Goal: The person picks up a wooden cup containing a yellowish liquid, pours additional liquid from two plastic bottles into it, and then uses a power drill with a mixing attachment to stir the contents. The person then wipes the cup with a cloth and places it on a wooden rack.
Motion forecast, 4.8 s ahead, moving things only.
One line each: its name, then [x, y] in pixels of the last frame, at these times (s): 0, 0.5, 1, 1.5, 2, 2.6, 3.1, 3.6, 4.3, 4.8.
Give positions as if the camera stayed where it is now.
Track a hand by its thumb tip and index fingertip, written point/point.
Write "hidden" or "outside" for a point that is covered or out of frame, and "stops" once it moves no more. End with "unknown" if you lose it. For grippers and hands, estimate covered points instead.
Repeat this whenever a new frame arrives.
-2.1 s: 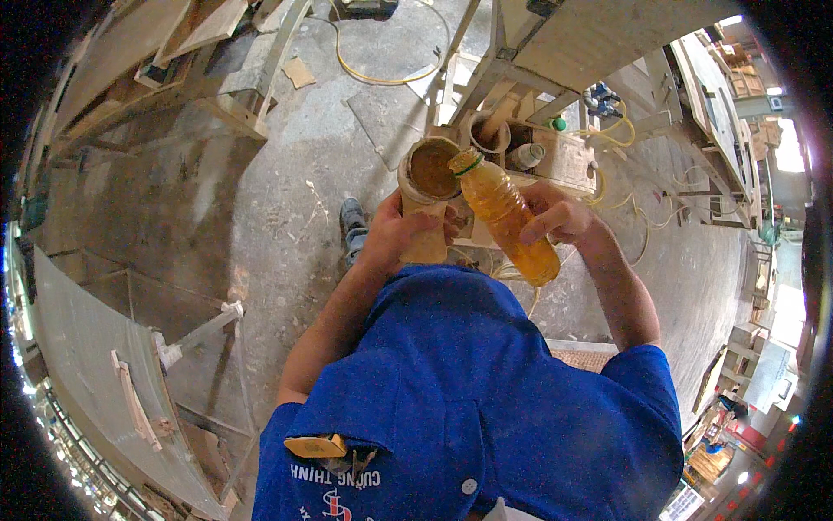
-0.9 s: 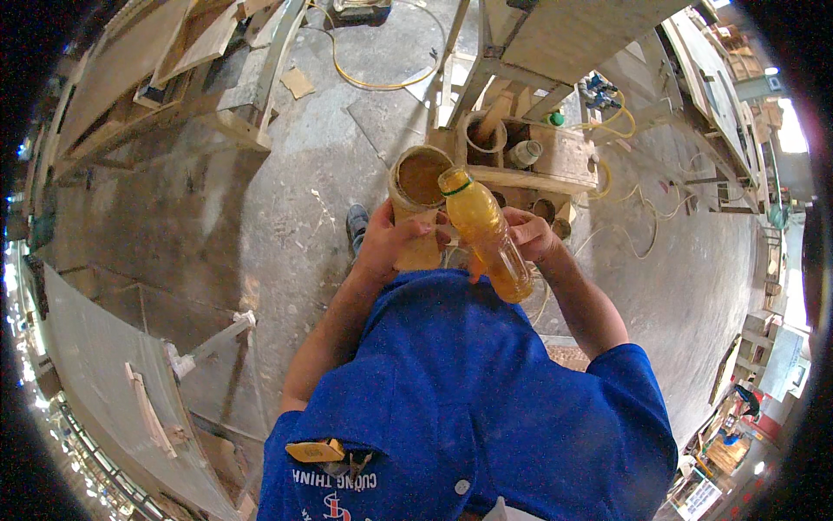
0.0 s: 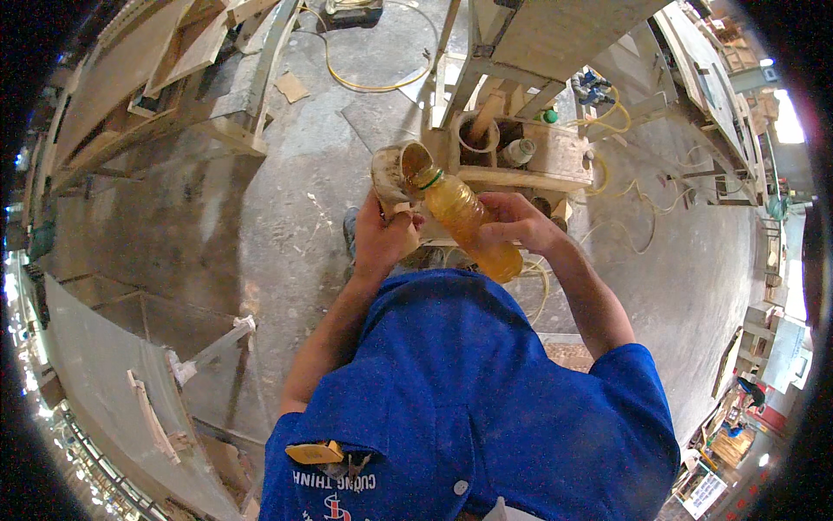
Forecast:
cup with flat wooden handle: [398, 180] [413, 179] [434, 191] [437, 190] [352, 218] [296, 249] [293, 240] [321, 218] [246, 91] [286, 3]
plastic bottle of amber liquid: [469, 224] [480, 225] [503, 219] [502, 195] [581, 120] [533, 118] [511, 124] [511, 124] [511, 124] hidden
left hand: [405, 211]/[405, 185] [411, 211]/[416, 183] [428, 221]/[434, 195] [438, 220]/[439, 195] [361, 247]/[360, 224] [312, 271]/[307, 249] [310, 264]/[306, 242] [320, 238]/[335, 224] [242, 112]/[251, 91] [286, 12]/[294, 8]
right hand: [482, 235]/[463, 210] [494, 233]/[472, 211] [534, 234]/[487, 210] [508, 218]/[516, 173] [567, 127]/[588, 114] [523, 127]/[532, 107] [570, 156]/[569, 150] [474, 236]/[471, 219] [333, 67]/[332, 63] outside

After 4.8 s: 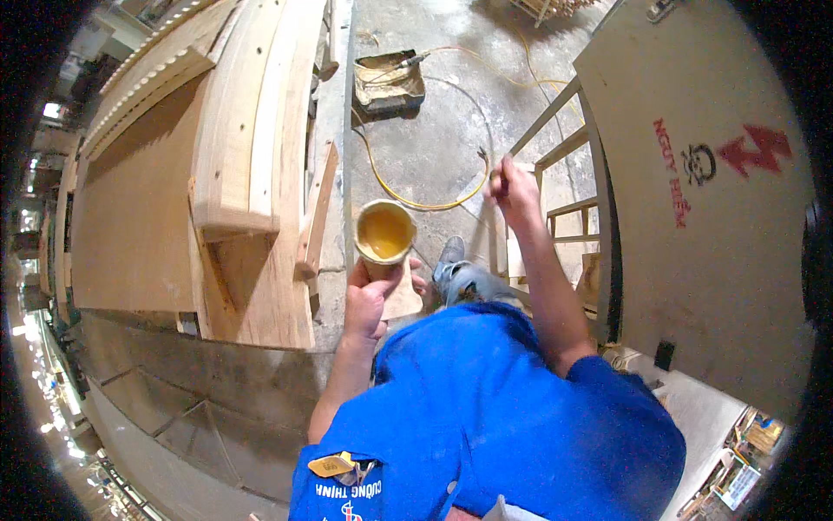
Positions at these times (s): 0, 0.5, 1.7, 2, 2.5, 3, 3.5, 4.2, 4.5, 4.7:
cup with flat wooden handle: [387, 244] [368, 88] outside outside outside outside outside outside outside outside
left hand: [398, 273]/[400, 253] [385, 103]/[386, 98] outside outside outside outside outside outside outside outside
right hand: [508, 157]/[487, 162] [473, 9]/[444, 14] [517, 49]/[518, 53] [532, 60]/[535, 67] [390, 24]/[384, 28] outside/[401, 4] [410, 1]/[404, 7] outside outside outside/[376, 1]

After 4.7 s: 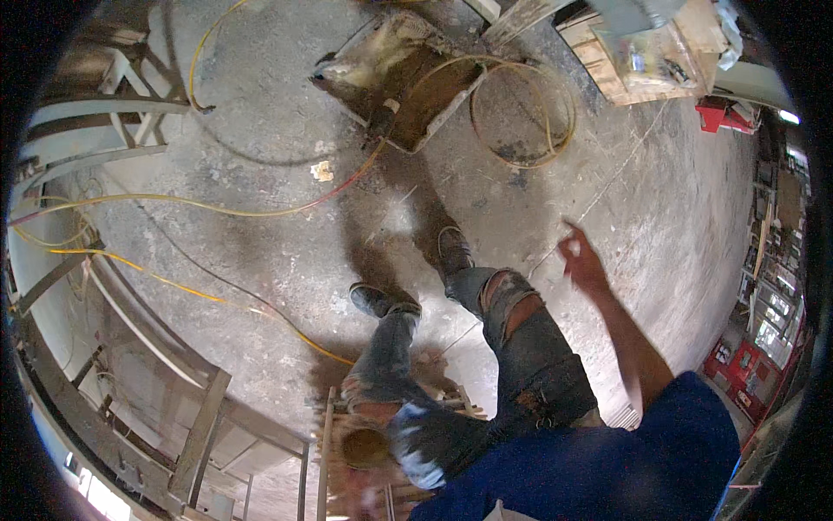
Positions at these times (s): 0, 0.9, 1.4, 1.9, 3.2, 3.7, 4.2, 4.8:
cup with flat wooden handle: [367, 452] [347, 232] stops
power drill with mixing attachment: [383, 116] [383, 116] [383, 116] [383, 116] [383, 116] [374, 112] [365, 107] [230, 153]
yellowish air hose with coupler: [505, 61] [532, 96] [527, 91] [538, 93] [511, 129] [504, 140] [504, 143] [457, 183]
left hand: [362, 459]/[357, 447] [339, 242]/[341, 233] [335, 223]/[333, 218] [347, 213]/[345, 208] [414, 201]/[410, 196] [449, 113]/[447, 95] [398, 85]/[388, 89] [179, 154]/[189, 160]
right hand: [555, 251]/[562, 226] [519, 149]/[521, 145] [521, 177]/[532, 161] [498, 181]/[505, 169] [649, 149]/[651, 147] [508, 157]/[507, 136] [568, 198]/[565, 187] [375, 171]/[359, 161]

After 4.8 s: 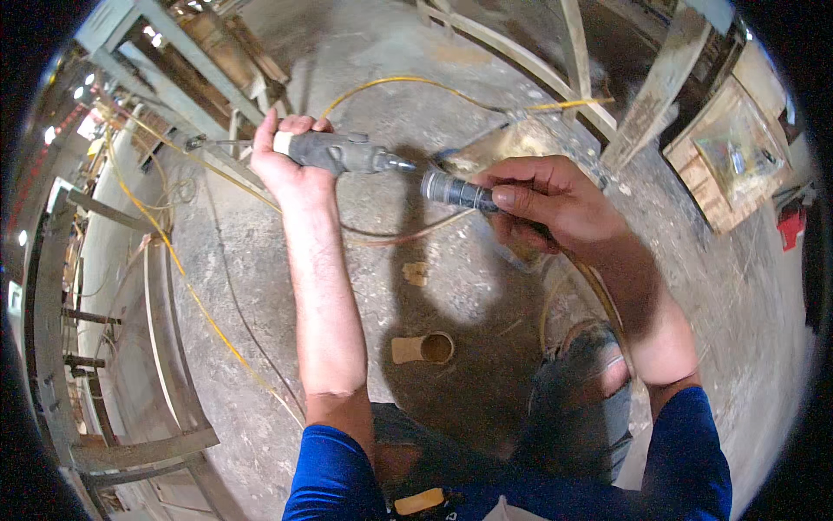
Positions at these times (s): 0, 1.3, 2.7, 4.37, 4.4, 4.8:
cup with flat wooden handle: [427, 348] [427, 348] [427, 348] [416, 309] [419, 293] [413, 229]
power drill with mixing attachment: [323, 151] [322, 152] [542, 133] [561, 145] [566, 148] [629, 109]
yellowish air hose with coupler: [592, 280] [655, 252] [743, 270] [665, 306] [680, 317] [595, 221]
left hand: [270, 114]/[277, 127] [246, 119]/[276, 124] [437, 118]/[432, 147] [389, 317]/[392, 314] [391, 313]/[394, 308] [394, 258]/[401, 250]
right hand: [502, 198]/[481, 191] [424, 175]/[439, 131] [499, 138]/[507, 137] [533, 105]/[543, 96] [544, 95]/[553, 85] [684, 50]/[647, 32]

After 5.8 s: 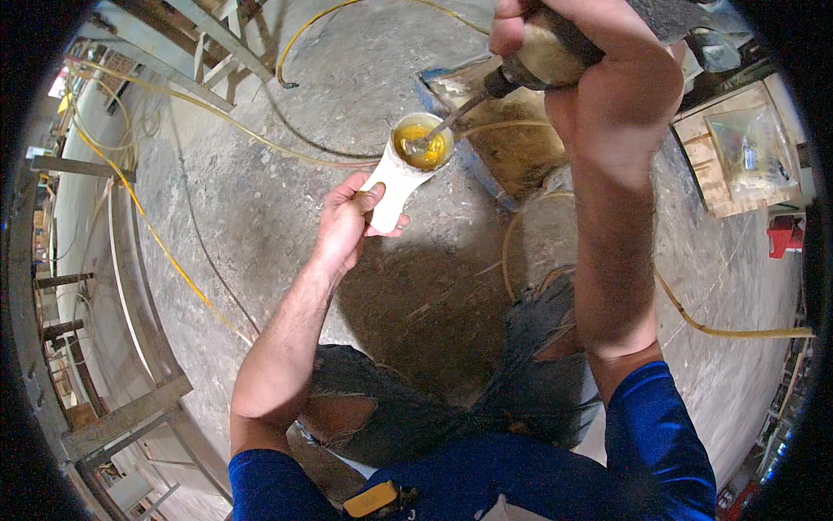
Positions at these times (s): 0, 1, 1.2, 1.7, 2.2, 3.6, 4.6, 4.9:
power drill with mixing attachment: [553, 52] [546, 54] [549, 55] [546, 59] [555, 62] [557, 62] [568, 70] [564, 65]

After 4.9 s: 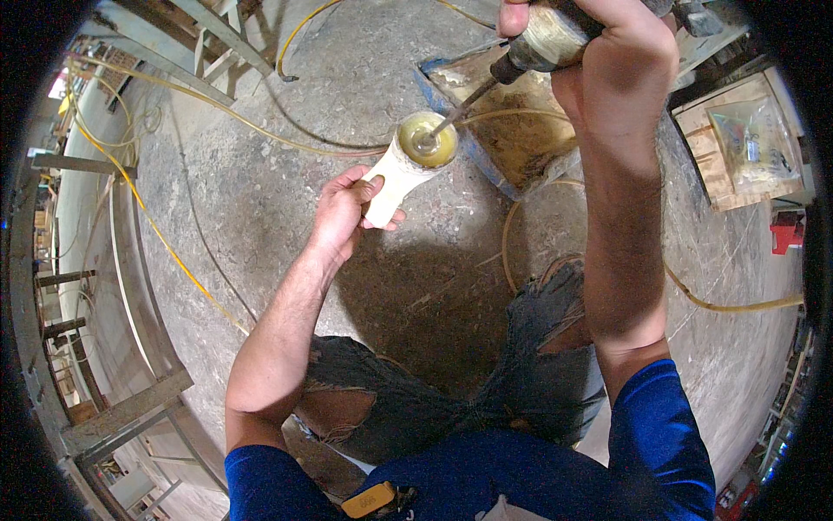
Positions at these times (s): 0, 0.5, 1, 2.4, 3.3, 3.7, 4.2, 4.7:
power drill with mixing attachment: [556, 35] [560, 37] [555, 38] [566, 43] [562, 43] [568, 49] [551, 52] [563, 48]
yellowish air hose with coupler: [700, 303] [700, 302] [698, 301] [694, 316] [692, 324] [693, 323] [690, 329] [692, 329]

